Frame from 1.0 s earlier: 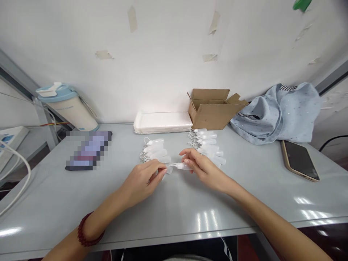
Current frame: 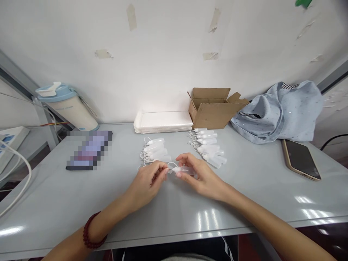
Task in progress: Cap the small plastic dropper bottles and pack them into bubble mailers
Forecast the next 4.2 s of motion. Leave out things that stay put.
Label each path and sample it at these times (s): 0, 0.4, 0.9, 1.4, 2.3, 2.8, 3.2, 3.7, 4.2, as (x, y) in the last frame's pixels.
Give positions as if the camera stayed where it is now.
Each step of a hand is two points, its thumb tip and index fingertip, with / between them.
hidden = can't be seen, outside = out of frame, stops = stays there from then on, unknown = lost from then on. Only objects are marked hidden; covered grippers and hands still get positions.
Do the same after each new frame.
small translucent dropper bottle with white cap: (183, 170) (182, 173) (183, 174) (184, 172) (184, 175) (185, 174) (184, 175) (185, 175) (183, 178)
left hand: (166, 170)/(167, 176) (165, 172)/(166, 179) (165, 173)/(166, 181) (168, 169)/(168, 177) (168, 169)/(167, 180) (167, 167)/(167, 178) (168, 168)/(167, 180) (170, 171)/(169, 181) (170, 176)/(169, 186)
right hand: (177, 173)/(176, 163) (177, 178)/(177, 175) (177, 180)/(176, 177) (177, 178)/(176, 174) (178, 179)/(176, 176) (179, 179)/(177, 176) (177, 179)/(176, 176) (179, 179)/(178, 177) (178, 183)/(176, 182)

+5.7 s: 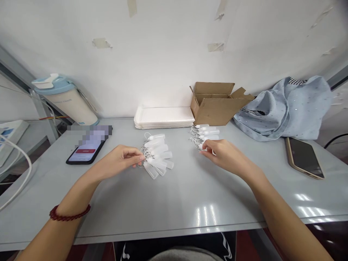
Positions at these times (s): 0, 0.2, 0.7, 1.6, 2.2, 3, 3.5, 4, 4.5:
small translucent dropper bottle with white cap: hidden hidden (213, 152) (206, 152) (185, 174) stops
left hand: (146, 158)/(142, 167) (145, 157)/(140, 167) (146, 148)/(143, 156) (151, 151)/(148, 161) (165, 162)/(167, 167) (169, 168)/(172, 174) stops
right hand: (204, 152)/(205, 154) (209, 151)/(214, 155) (208, 157)/(212, 157) (203, 155)/(206, 157) (184, 176)/(184, 183) (183, 174)/(177, 178) stops

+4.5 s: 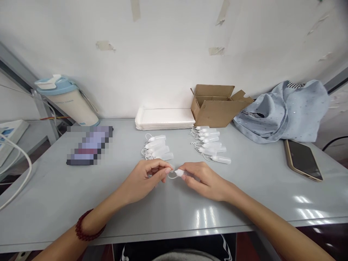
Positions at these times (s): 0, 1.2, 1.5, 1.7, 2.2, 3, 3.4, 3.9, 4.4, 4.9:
small translucent dropper bottle with white cap: (185, 173) (185, 174) (184, 175) (184, 176) (183, 178) (183, 177) (182, 177) (155, 165) (156, 171) (158, 168)
left hand: (170, 169)/(172, 175) (170, 170)/(172, 177) (172, 171)/(172, 179) (172, 172)/(170, 181) (171, 175)/(171, 184) (172, 172)/(170, 184) (170, 173)/(169, 183) (144, 156)/(138, 167) (147, 162)/(138, 173) (148, 158)/(144, 170)
right hand: (184, 176)/(178, 180) (183, 176)/(177, 180) (182, 178)/(178, 183) (181, 179)/(177, 185) (181, 181)/(179, 188) (181, 180)/(177, 184) (180, 181)/(174, 180) (200, 149)/(198, 148) (210, 155)/(208, 153) (215, 154)/(214, 153)

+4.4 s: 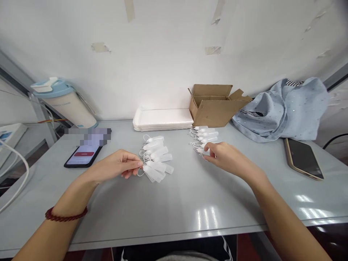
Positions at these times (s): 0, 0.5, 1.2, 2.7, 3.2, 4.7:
small translucent dropper bottle with white cap: hidden (210, 152) (209, 153) (190, 154) (186, 158) (187, 159)
left hand: (145, 164)/(136, 175) (146, 160)/(142, 172) (143, 150)/(138, 162) (172, 156)/(171, 163) (172, 158)/(170, 169) (170, 161)/(173, 169)
right hand: (209, 155)/(207, 154) (213, 154)/(213, 153) (208, 155)/(208, 154) (189, 158)/(188, 153) (186, 162)/(185, 157) (189, 163)/(186, 158)

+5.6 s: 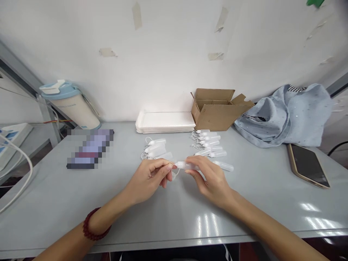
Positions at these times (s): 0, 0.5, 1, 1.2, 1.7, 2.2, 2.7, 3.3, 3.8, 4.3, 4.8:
small translucent dropper bottle with white cap: (187, 165) (189, 162) (187, 167) (187, 168) (188, 164) (184, 172) (161, 151) (161, 153) hidden hidden hidden
small translucent dropper bottle with white cap: (204, 152) (204, 152) (204, 152) (204, 152) (204, 152) (204, 152) (202, 154) (202, 152) (191, 157) (189, 161) (190, 164)
left hand: (173, 166)/(173, 180) (170, 161)/(170, 169) (173, 167)/(171, 179) (174, 168)/(172, 180) (169, 160)/(169, 173) (174, 172)/(171, 181) (150, 150)/(144, 160) (148, 145)/(147, 152) (163, 161)/(165, 151) (168, 162)/(167, 173) (169, 163)/(166, 179)
right hand: (190, 168)/(185, 164) (192, 165)/(186, 161) (192, 170)/(183, 166) (191, 170)/(183, 167) (191, 166)/(185, 164) (187, 174)/(181, 173) (202, 152)/(198, 150) (210, 155)/(201, 154) (192, 160)/(185, 155) (190, 163)/(183, 160) (192, 163)/(185, 162)

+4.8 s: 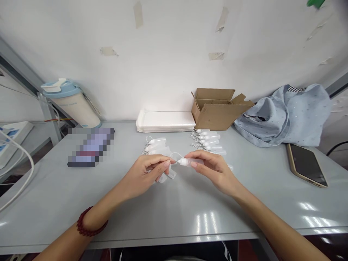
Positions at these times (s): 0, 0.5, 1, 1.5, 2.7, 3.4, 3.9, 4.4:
small translucent dropper bottle with white cap: (190, 162) (190, 164) (189, 164) (187, 166) (186, 168) (168, 155) (165, 159) (165, 159)
left hand: (169, 161)/(166, 177) (171, 164)/(170, 179) (171, 165)/(170, 180) (171, 165)/(168, 182) (171, 168)/(172, 177) (153, 156)/(151, 163) (151, 154)/(140, 167) (152, 149)/(149, 161)
right hand: (191, 162)/(185, 161) (191, 163)/(183, 162) (190, 164)/(182, 162) (189, 168)/(181, 164) (188, 170)/(180, 166) (194, 162)/(191, 153) (211, 156)/(215, 162) (219, 168)/(219, 168)

